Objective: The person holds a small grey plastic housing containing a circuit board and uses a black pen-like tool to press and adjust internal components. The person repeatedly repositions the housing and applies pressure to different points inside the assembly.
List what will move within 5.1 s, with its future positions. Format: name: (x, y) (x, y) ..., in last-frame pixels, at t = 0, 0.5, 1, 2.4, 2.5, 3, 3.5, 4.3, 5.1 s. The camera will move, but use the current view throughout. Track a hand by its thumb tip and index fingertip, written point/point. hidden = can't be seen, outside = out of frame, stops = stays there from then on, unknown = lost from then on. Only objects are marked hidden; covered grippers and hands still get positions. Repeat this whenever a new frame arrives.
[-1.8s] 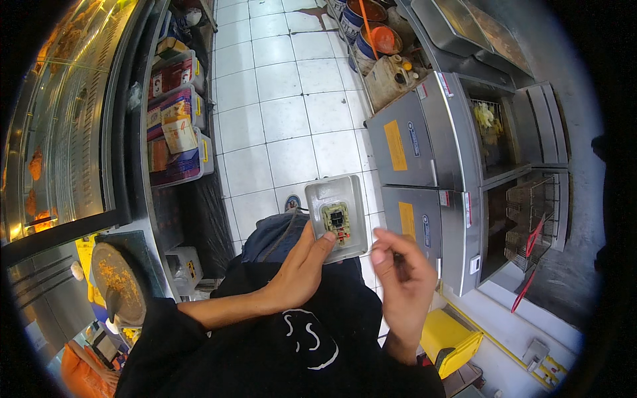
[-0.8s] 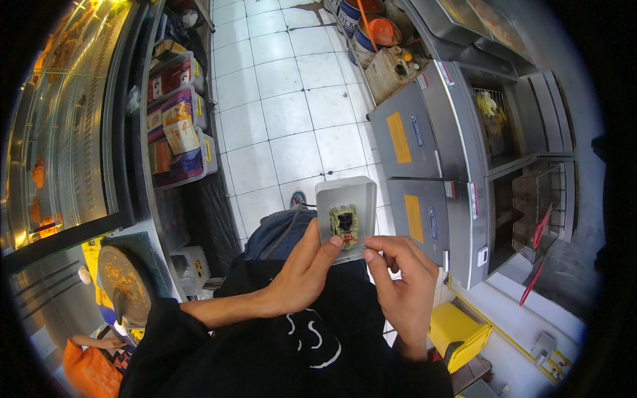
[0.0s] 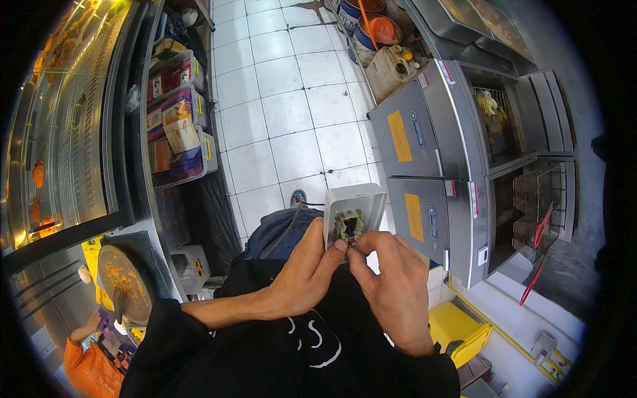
grey plastic housing with circuit board: (352, 221) (350, 219) (352, 222) (349, 229) (350, 231) (359, 242) (365, 252) (367, 252) (369, 255)
small thin black tool: (350, 245) (348, 244) (349, 247) hidden hidden (374, 262) (366, 272) (364, 266) (361, 270)
left hand: (342, 240)/(341, 234) (339, 235)/(345, 227) (340, 236)/(346, 229) (336, 247)/(345, 226) (338, 250)/(345, 226) (347, 262)/(349, 248) (346, 272)/(355, 244) (355, 273)/(346, 265) (355, 277)/(344, 267)
right hand: (357, 256)/(365, 243) (368, 256)/(363, 238) (362, 260)/(361, 243) (398, 262)/(399, 244) (390, 265)/(391, 249) (382, 268)/(386, 254) (373, 274)/(377, 266) (370, 266)/(376, 257) (370, 267)/(378, 261)

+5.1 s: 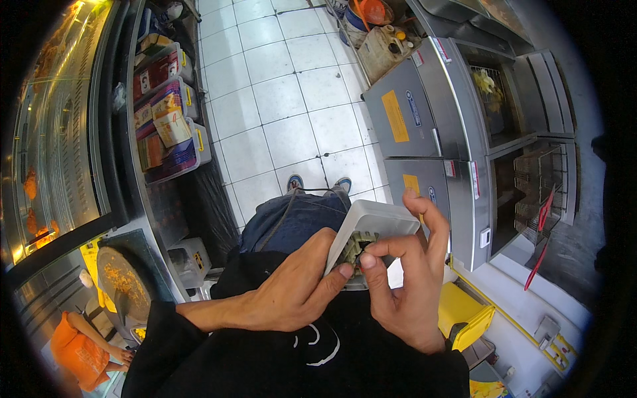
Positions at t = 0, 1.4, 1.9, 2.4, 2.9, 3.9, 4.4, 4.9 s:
left hand: (352, 267)/(341, 257) (350, 263)/(351, 248) (351, 258)/(340, 256) (353, 274)/(349, 251) (357, 278)/(349, 251) (350, 273)/(361, 237) (349, 274)/(350, 249) (348, 278)/(346, 260)
right hand: (368, 256)/(376, 250) (376, 270)/(381, 263) (371, 262)/(376, 254) (364, 264)/(373, 255) (360, 272)/(368, 270) (364, 270)/(370, 255) (357, 270)/(357, 264) (361, 275)/(364, 269)

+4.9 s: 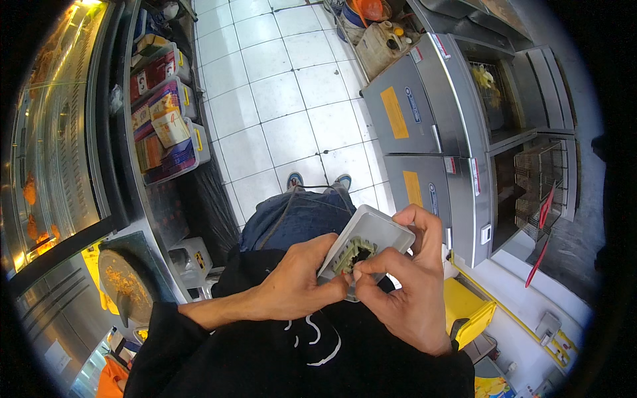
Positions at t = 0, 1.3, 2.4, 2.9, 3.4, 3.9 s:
grey plastic housing with circuit board: (362, 252) (365, 252) (365, 259) (351, 272) (339, 284) (337, 283)
small thin black tool: hidden (357, 275) (361, 275) (344, 288) hidden hidden
left hand: (349, 278)/(347, 261) (357, 285)/(354, 256) (356, 291)/(355, 264) (339, 296)/(335, 277) (324, 304)/(317, 289) (325, 302)/(318, 288)
right hand: (362, 276)/(365, 270) (370, 276)/(380, 260) (369, 280)/(372, 264) (352, 297)/(357, 285) (336, 300)/(341, 292) (335, 291)/(341, 288)

